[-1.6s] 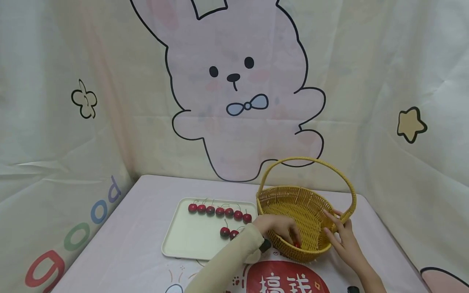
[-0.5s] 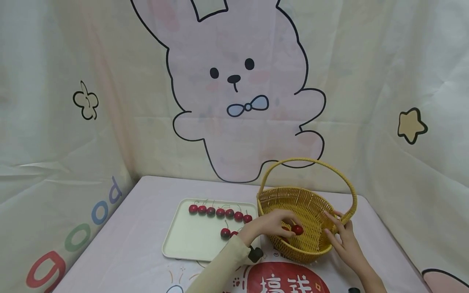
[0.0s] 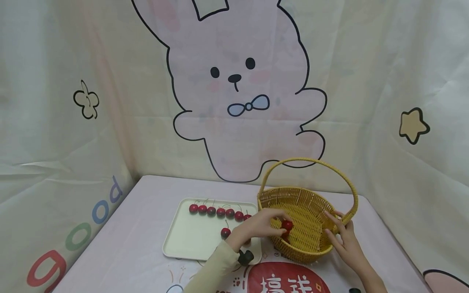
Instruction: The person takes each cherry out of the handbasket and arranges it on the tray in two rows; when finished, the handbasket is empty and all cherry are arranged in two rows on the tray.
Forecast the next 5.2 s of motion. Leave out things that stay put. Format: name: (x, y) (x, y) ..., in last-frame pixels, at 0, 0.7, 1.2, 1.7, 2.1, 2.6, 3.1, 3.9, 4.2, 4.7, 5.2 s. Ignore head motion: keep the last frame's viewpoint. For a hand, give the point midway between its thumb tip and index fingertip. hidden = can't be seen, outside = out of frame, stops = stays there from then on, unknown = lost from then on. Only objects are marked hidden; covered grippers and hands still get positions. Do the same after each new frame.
red cherry: (287, 225) (264, 220) (249, 220) (234, 219) (226, 220) (217, 226) (216, 231) stops
left hand: (293, 229) (271, 224) (256, 225) (242, 223) (231, 223) (222, 229) (219, 233) (220, 233) (220, 232) (230, 227) (244, 225)

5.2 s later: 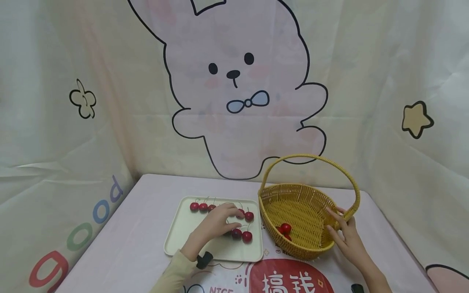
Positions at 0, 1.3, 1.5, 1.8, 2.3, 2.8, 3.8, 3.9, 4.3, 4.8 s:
red cherry: (285, 229) (285, 229) (285, 229) (285, 229) (285, 229) (285, 230) (287, 229) (288, 227) (290, 218) (289, 210)
left hand: (245, 223) (293, 224) (296, 222) (298, 224) (295, 226) (293, 229) (294, 230) (295, 228) (298, 220) (296, 214)

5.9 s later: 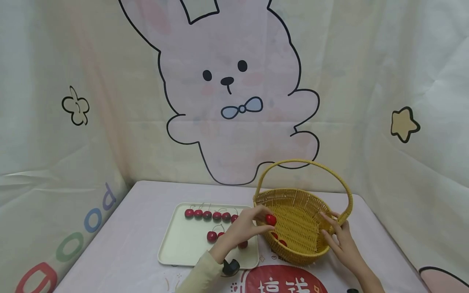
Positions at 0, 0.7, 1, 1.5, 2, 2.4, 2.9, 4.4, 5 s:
red cherry: (270, 220) (241, 224) (227, 224) (211, 225) (203, 230) (202, 233) (203, 233) hidden (202, 234)
left hand: (277, 224) (248, 228) (233, 227) (215, 228) (207, 234) (206, 236) (206, 236) (236, 232) (268, 232)

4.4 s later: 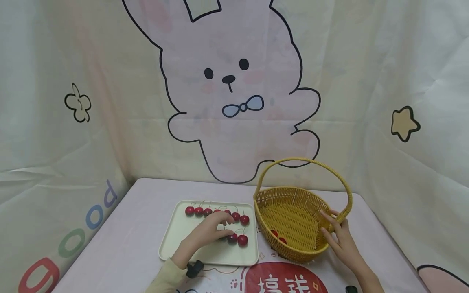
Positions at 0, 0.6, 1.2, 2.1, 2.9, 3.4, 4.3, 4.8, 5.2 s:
red cherry: (282, 241) (282, 241) (282, 241) (282, 241) (284, 240) (288, 234) (280, 219) (265, 215) (249, 210)
left hand: (236, 230) (268, 230) (288, 232) (288, 239) (288, 241) (293, 238) (288, 224) (273, 218) (257, 214)

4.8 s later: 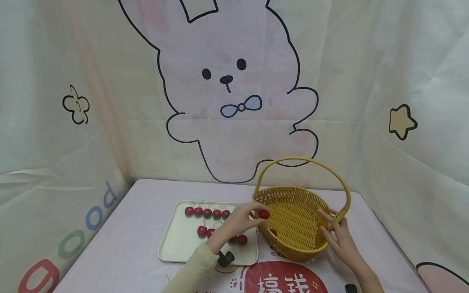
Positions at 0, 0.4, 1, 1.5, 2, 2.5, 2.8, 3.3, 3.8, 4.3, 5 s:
red cherry: (264, 214) (248, 210) (227, 210) (209, 214) (195, 220) (192, 225) (192, 228) stops
left hand: (272, 218) (256, 214) (233, 214) (215, 217) (200, 223) (197, 228) (197, 231) (198, 233) (199, 234) (199, 231) (225, 232)

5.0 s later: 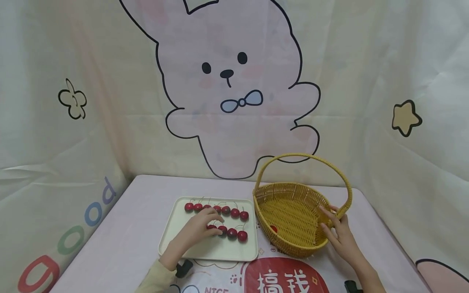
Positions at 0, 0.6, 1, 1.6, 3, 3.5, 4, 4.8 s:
red cherry: (273, 229) (273, 229) (273, 229) (273, 229) (278, 228) (281, 218) (274, 210) (249, 204)
left hand: (225, 229) (259, 224) (276, 220) (282, 224) (283, 229) (286, 220) (281, 213) (256, 208)

